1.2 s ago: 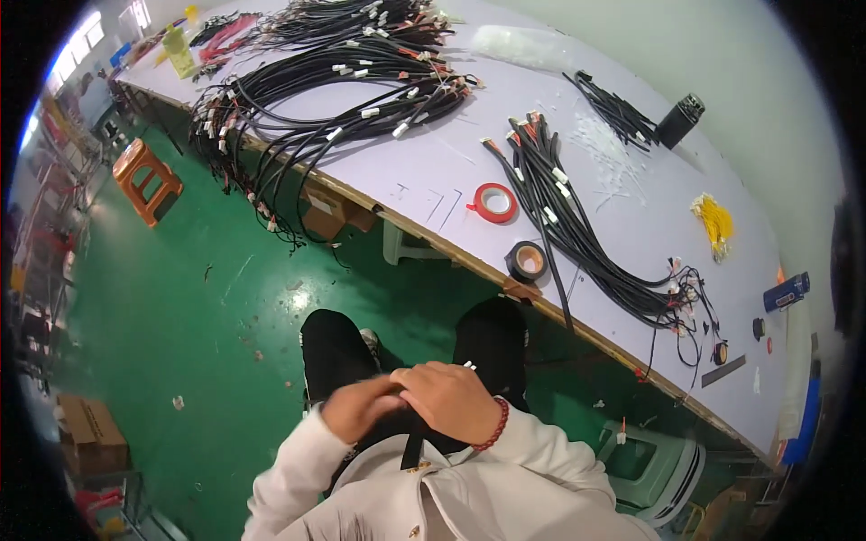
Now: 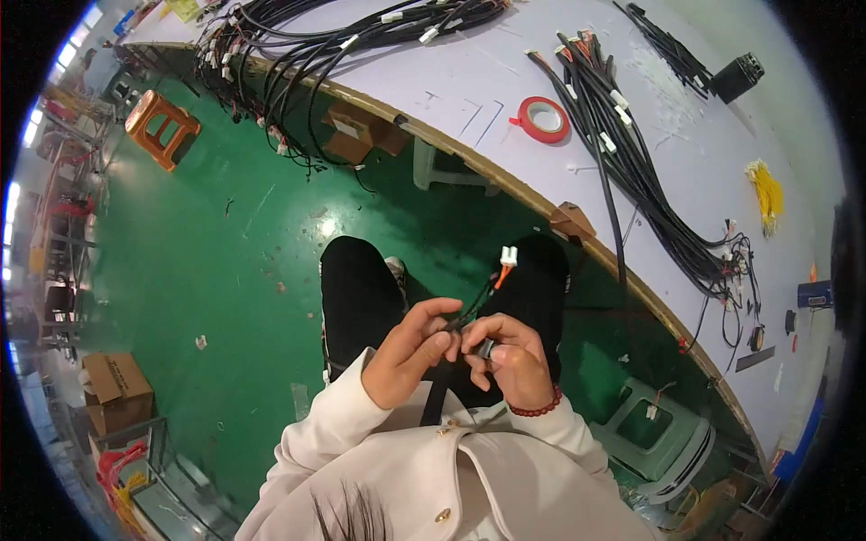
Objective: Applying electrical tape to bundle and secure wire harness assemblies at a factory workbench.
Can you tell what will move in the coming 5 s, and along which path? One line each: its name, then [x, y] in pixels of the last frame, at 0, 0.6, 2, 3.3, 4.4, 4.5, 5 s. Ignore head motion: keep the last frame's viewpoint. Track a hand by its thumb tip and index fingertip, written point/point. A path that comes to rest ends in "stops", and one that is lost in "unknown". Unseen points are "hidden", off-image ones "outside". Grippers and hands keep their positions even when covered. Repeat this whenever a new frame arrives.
black electrical tape roll: [486, 349] [466, 336] [465, 294] [475, 326] [507, 353] [474, 300] [480, 344]
black wire harness with white connectors: [453, 329] [463, 348] [458, 336] [451, 334] [463, 336] [458, 336] [460, 355]
left hand: [447, 337]/[458, 306] [462, 356]/[451, 294] [446, 341]/[461, 323] [452, 340]/[449, 343] [444, 347]/[457, 325] [445, 346]/[455, 325] [453, 361]/[457, 360]
right hand: [496, 355]/[475, 343] [486, 344]/[458, 320] [531, 336]/[499, 319] [509, 356]/[501, 349] [538, 324]/[474, 349] [563, 326]/[495, 337] [474, 370]/[485, 301]

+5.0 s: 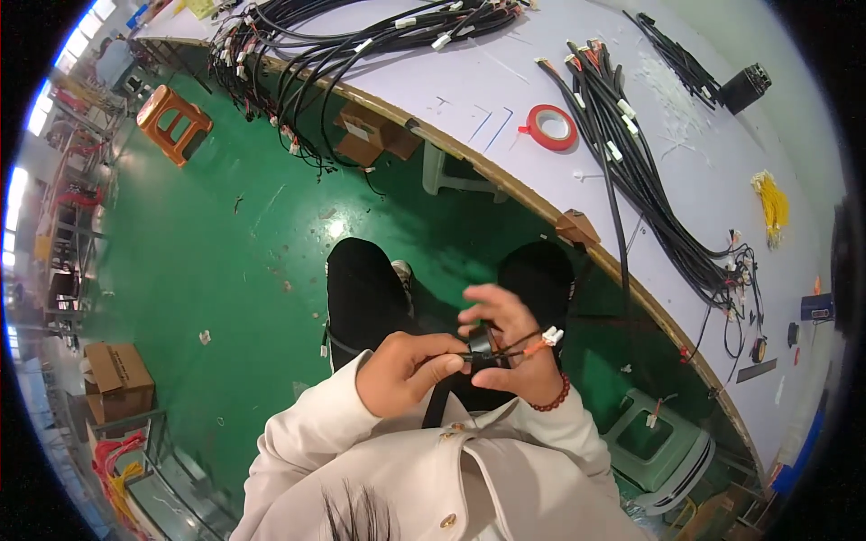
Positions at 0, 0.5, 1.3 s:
black electrical tape roll: [483, 346] [484, 374] hidden
black wire harness with white connectors: [463, 357] [460, 331] [451, 310]
left hand: [456, 362]/[460, 362] [456, 327]/[457, 322] [444, 310]/[455, 325]
right hand: [476, 371]/[489, 305] [484, 346]/[472, 357] [574, 178]/[578, 173]

